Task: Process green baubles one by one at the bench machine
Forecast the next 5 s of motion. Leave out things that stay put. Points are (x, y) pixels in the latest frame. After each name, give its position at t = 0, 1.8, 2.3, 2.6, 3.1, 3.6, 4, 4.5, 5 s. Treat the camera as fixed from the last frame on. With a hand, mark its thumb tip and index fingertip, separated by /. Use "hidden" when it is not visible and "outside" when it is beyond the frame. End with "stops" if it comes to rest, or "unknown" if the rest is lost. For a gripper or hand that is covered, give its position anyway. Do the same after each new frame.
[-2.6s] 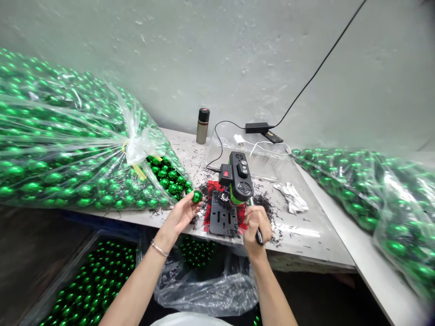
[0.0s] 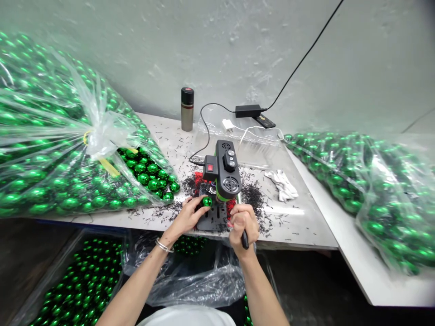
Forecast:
green bauble: (207, 201) (216, 208) (194, 248) hidden hidden hidden hidden hidden hidden
green bauble: hidden (175, 187) (175, 187) (179, 183) (193, 201) (213, 206) stops
left hand: (209, 207)/(210, 199) (216, 211)/(217, 201) (185, 205)/(184, 194) (179, 187)/(180, 181) (193, 198)/(192, 193) (215, 210)/(214, 201) (217, 211)/(215, 201) stops
right hand: (239, 216)/(230, 225) (233, 218)/(228, 227) (246, 208)/(238, 225) (243, 210)/(237, 226) (243, 210)/(235, 225) (240, 212)/(233, 226) (238, 216)/(230, 227) stops

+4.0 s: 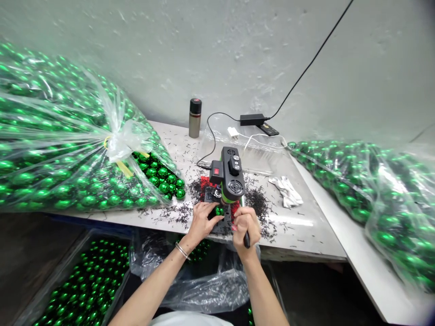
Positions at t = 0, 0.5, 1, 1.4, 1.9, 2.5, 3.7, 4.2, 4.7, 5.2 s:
green bauble: (219, 210) (219, 210) (220, 210) (204, 245) hidden hidden hidden hidden hidden hidden
green bauble: (180, 194) (180, 194) (180, 194) (180, 194) (187, 190) (214, 207) (219, 210) (209, 224) hidden hidden
drill press lever with black grip: (246, 235) (242, 236) (243, 236) (254, 230) (252, 231) (251, 232) (239, 233) (256, 226) (251, 229) (250, 230)
left hand: (222, 215)/(220, 205) (222, 214)/(220, 205) (223, 213)/(221, 204) (204, 221)/(200, 207) (188, 195)/(190, 186) (218, 212)/(216, 202) (220, 214)/(221, 204) (212, 228)/(211, 213) (172, 188)/(171, 179) (211, 206)/(209, 201)
right hand: (243, 217)/(235, 228) (241, 223)/(232, 228) (242, 220)/(234, 228) (250, 207)/(243, 223) (248, 209)/(240, 224) (245, 212)/(239, 226) (239, 220)/(231, 225) (250, 206)/(243, 221) (246, 210)/(239, 223) (246, 211)/(239, 224)

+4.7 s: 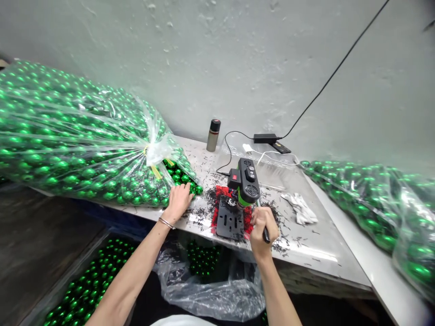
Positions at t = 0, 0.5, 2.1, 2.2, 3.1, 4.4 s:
green bauble: hidden (221, 211) (232, 216) (233, 216) hidden hidden
drill press lever with black grip: (264, 231) (264, 231) (250, 237) (251, 237) (265, 232) (263, 235)
left hand: (192, 192)/(191, 185) (226, 212)/(224, 208) (235, 222)/(234, 213) (235, 221)/(234, 212) (204, 189)/(202, 189) (230, 216)/(228, 207)
right hand: (260, 213)/(254, 225) (260, 214)/(254, 226) (251, 226)/(244, 231) unknown

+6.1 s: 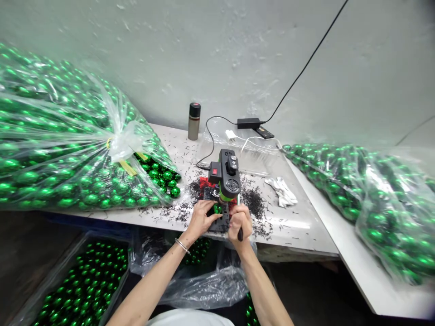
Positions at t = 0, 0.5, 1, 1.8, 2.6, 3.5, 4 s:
green bauble: (217, 209) (194, 239) hidden hidden hidden hidden hidden
green bauble: (175, 192) (187, 195) (198, 198) (217, 207) (218, 210) hidden hidden
green bauble: hidden hidden hidden hidden hidden (185, 184) (204, 204)
drill press lever with black grip: (240, 230) (248, 224) (247, 227) (244, 229) (242, 230) (248, 225) (247, 226)
left hand: (221, 212)/(219, 202) (186, 199)/(185, 191) (199, 196)/(200, 193) (219, 212)/(217, 204) (220, 211)/(218, 202) (190, 187)/(188, 180) (201, 200)/(204, 194)
right hand: (237, 214)/(232, 224) (242, 207)/(236, 219) (242, 208)/(236, 221) (240, 211)/(233, 223) (238, 213)/(233, 223) (242, 207)/(237, 220) (242, 207)/(236, 220)

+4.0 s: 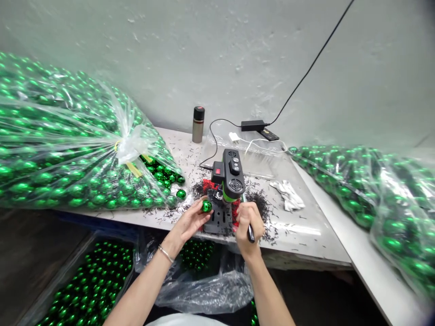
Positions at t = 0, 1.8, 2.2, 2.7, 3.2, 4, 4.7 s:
green bauble: (207, 206) (221, 212) (212, 238) hidden hidden hidden hidden
green bauble: (181, 194) (181, 194) (181, 194) (185, 191) (210, 209) (220, 212) (220, 212)
drill press lever with black grip: (249, 230) (245, 237) (261, 228) (263, 226) (262, 229) (248, 240) (254, 235)
left hand: (204, 203)/(207, 197) (224, 214)/(222, 206) (214, 234)/(205, 209) (190, 193)/(189, 188) (213, 206)/(212, 201) (224, 215)/(222, 208) (225, 216)/(222, 207)
right hand: (244, 211)/(238, 224) (239, 218)/(235, 227) (248, 206)/(241, 219) (246, 208)/(240, 213) (250, 210)/(243, 225) (243, 221)/(237, 230) (248, 218)/(239, 227)

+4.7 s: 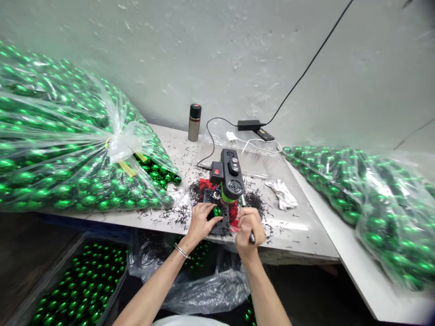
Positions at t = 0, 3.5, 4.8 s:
drill press lever with black grip: (251, 235) (254, 220) (254, 220)
left hand: (222, 216)/(219, 207) (178, 188)/(180, 186) (217, 215)/(214, 207)

